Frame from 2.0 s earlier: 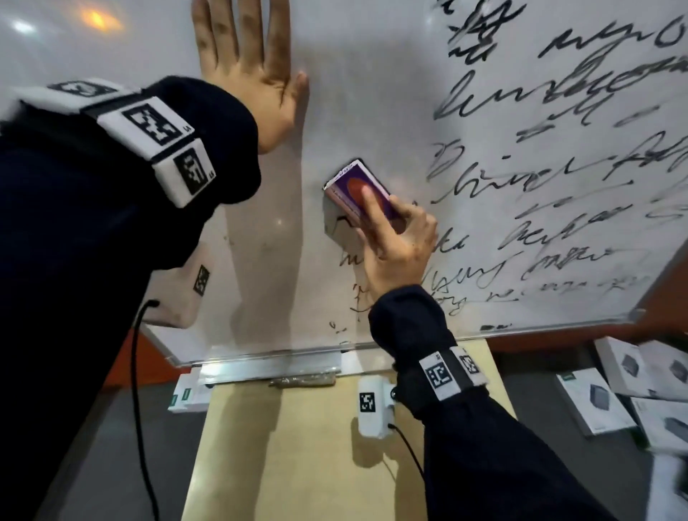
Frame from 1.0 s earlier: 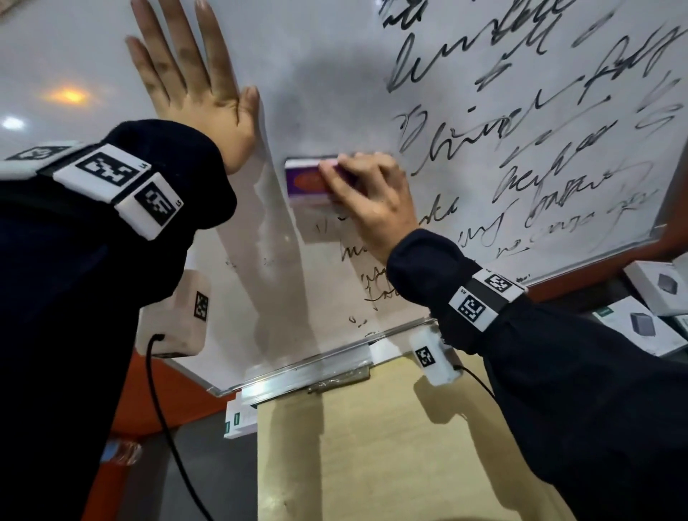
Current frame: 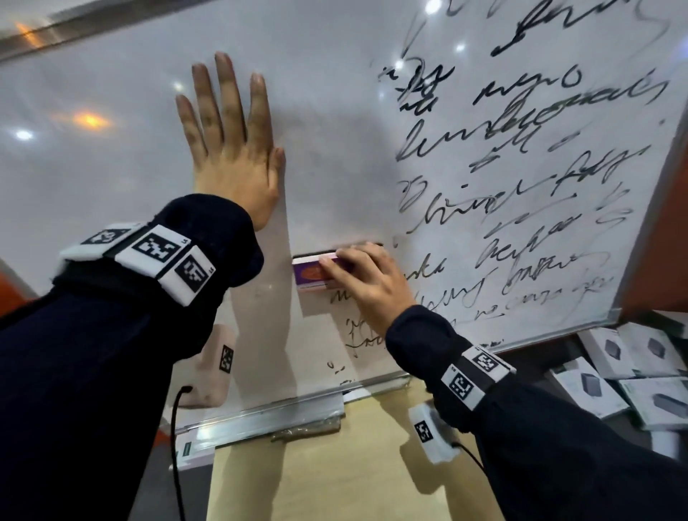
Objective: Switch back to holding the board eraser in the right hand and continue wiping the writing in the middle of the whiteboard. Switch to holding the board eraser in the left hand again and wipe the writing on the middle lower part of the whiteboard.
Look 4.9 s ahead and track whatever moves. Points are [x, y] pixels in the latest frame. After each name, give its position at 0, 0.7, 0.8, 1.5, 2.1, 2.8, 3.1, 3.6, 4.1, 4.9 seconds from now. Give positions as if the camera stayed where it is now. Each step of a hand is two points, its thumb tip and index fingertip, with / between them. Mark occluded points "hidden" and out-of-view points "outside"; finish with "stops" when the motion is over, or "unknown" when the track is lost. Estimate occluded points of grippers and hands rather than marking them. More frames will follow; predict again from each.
purple and orange board eraser: [332, 270] [335, 250] [331, 244] [309, 259] [342, 302] [343, 286] [348, 284] [346, 267] [353, 291] [355, 295]
left hand: [278, 144]/[252, 78] [318, 262]/[320, 230] [316, 260]/[314, 229] [282, 274]/[284, 239] [311, 303]/[341, 282] [312, 287]/[346, 267] [313, 292]/[346, 269] [315, 281]/[342, 252] [325, 302]/[361, 276] [322, 292]/[348, 280]
right hand: [356, 263]/[332, 247] [342, 260]/[343, 228] [331, 246]/[333, 213] [329, 185]/[282, 88] [333, 187]/[284, 90] [332, 188]/[286, 92] [332, 188]/[286, 93] [332, 188]/[287, 95] [334, 187]/[294, 110] [335, 187]/[295, 110]

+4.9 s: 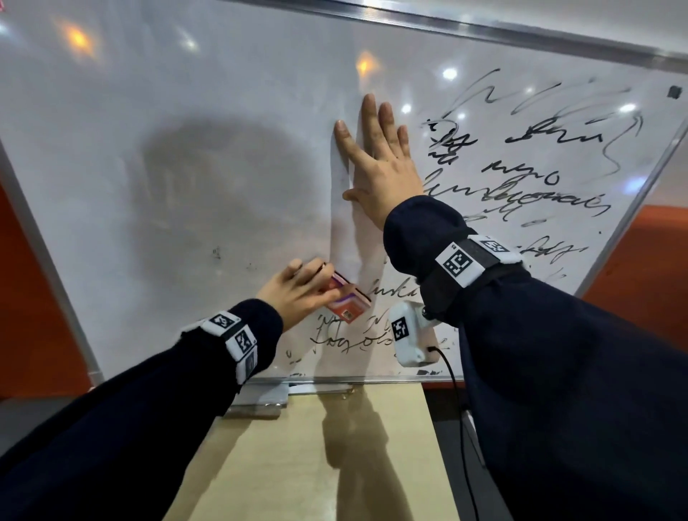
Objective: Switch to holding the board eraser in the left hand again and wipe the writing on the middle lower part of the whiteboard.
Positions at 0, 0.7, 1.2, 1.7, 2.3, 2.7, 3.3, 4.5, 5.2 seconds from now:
purple and orange board eraser: [338, 293] [331, 279] [326, 300] [319, 290] [304, 300] [274, 319] [274, 365] [272, 349] [304, 349]
left hand: [309, 283]/[336, 278] [307, 290]/[331, 261] [300, 292]/[328, 283] [294, 288]/[321, 275] [296, 313]/[290, 286] [289, 339]/[255, 331] [262, 352]/[263, 354] [256, 351]/[251, 303] [223, 346]/[250, 296]
right hand: [353, 195]/[345, 122] [354, 195]/[346, 122] [355, 195]/[349, 124] [354, 196]/[347, 124] [353, 196]/[345, 123] [355, 195]/[344, 124] [356, 193]/[346, 123] [292, 347]/[286, 340] [323, 343]/[300, 337]

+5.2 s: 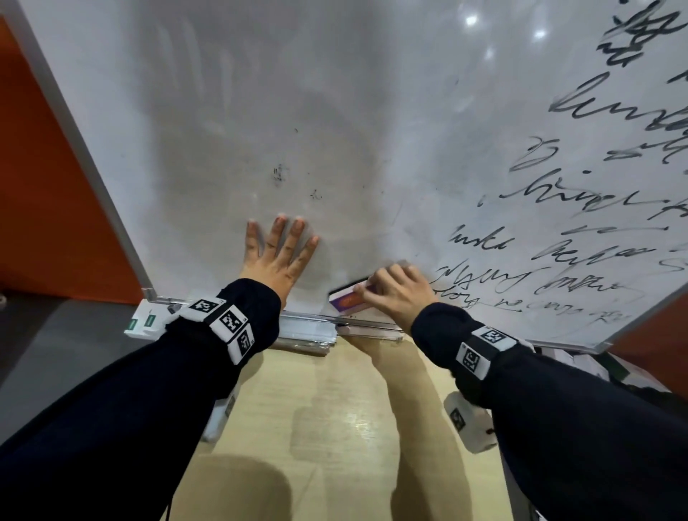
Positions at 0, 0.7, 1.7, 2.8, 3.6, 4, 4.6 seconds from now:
purple and orange board eraser: [362, 294] [351, 313] [383, 253] [380, 293] [396, 265] [395, 274] [382, 276]
left hand: [275, 280]/[308, 229] [275, 280]/[305, 226] [326, 226]/[350, 178] [347, 213]/[353, 157] stops
right hand: [383, 290]/[360, 280] [355, 315]/[353, 304] [403, 275]/[390, 248] [391, 313]/[396, 291] [388, 288]/[407, 269] [383, 291]/[407, 278] [367, 292]/[399, 286]

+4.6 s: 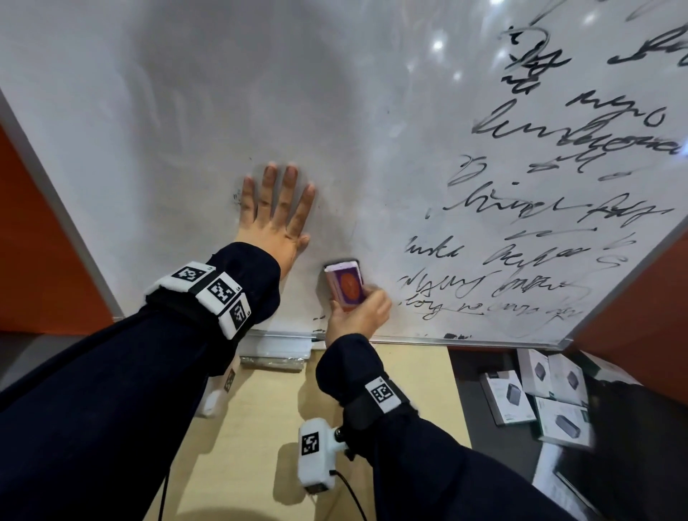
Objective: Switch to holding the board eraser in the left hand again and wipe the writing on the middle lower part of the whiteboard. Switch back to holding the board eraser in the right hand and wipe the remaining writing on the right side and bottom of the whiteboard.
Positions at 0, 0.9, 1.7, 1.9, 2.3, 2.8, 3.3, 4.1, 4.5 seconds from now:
purple and orange board eraser: [348, 289] [365, 260] [429, 52] [505, 23] outside outside outside outside outside
left hand: [310, 232]/[303, 176] [302, 238]/[308, 179] [403, 97]/[401, 31] [463, 84]/[486, 10] outside outside outside outside outside
right hand: [335, 305]/[365, 297] [359, 284]/[376, 259] outside [492, 54]/outside [492, 42]/outside [609, 40]/outside [634, 17]/outside outside outside

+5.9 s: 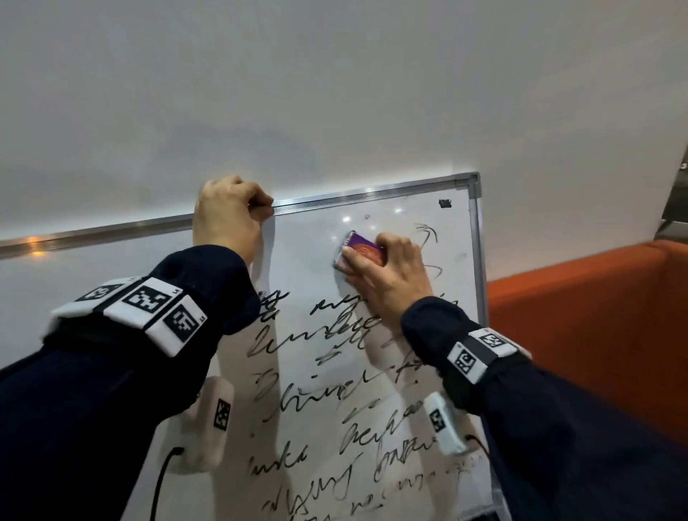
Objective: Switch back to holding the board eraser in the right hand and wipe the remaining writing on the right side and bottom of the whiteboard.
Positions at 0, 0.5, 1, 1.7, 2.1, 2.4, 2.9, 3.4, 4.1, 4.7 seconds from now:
purple and orange board eraser: [369, 256] [359, 234] [394, 252] [450, 253] [386, 226] [358, 262] [309, 258] [314, 244] [263, 286] [281, 315]
left hand: [264, 205]/[267, 201] [263, 204]/[270, 204] [288, 205]/[275, 202] [287, 203]/[275, 199] [249, 215]/[253, 207] [228, 225]/[226, 210] [222, 262]/[194, 217] [206, 296]/[190, 216] [203, 291]/[187, 218] [207, 296]/[188, 220]
right hand: [351, 272]/[353, 245] [352, 245]/[356, 218] [375, 266]/[383, 240] [428, 248]/[443, 243] [364, 238]/[375, 213] [341, 280]/[341, 253] [292, 269]/[292, 243] [290, 263]/[295, 234] [254, 307]/[246, 285] [272, 319]/[257, 302]

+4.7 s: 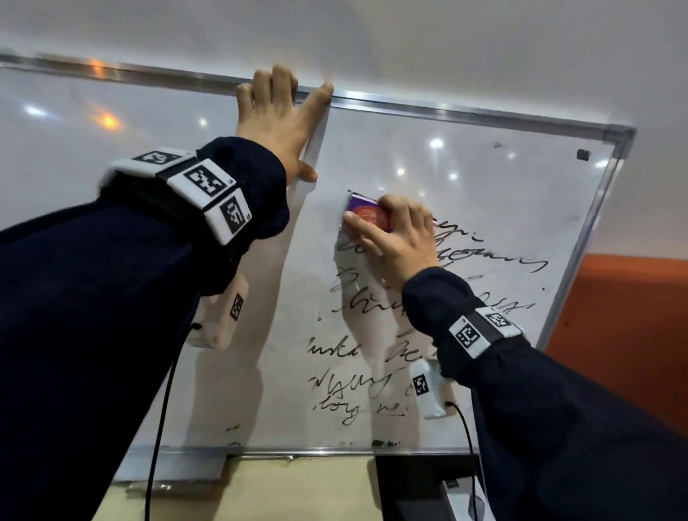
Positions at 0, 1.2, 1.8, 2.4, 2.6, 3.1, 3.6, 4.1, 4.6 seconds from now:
purple and orange board eraser: [376, 217] [377, 184] [364, 144] [348, 165] [400, 134] [470, 171] [409, 167] [353, 224] [346, 239]
left hand: [313, 178]/[319, 93] [311, 179]/[318, 90] [314, 178]/[312, 89] [315, 180]/[306, 93] stops
right hand: [365, 219]/[358, 198] [359, 202]/[355, 173] [337, 162]/[343, 141] [334, 173]/[341, 154] [371, 142]/[385, 124] [451, 162]/[472, 152] [372, 186]/[368, 164] [330, 245]/[314, 224] [332, 253]/[316, 238]

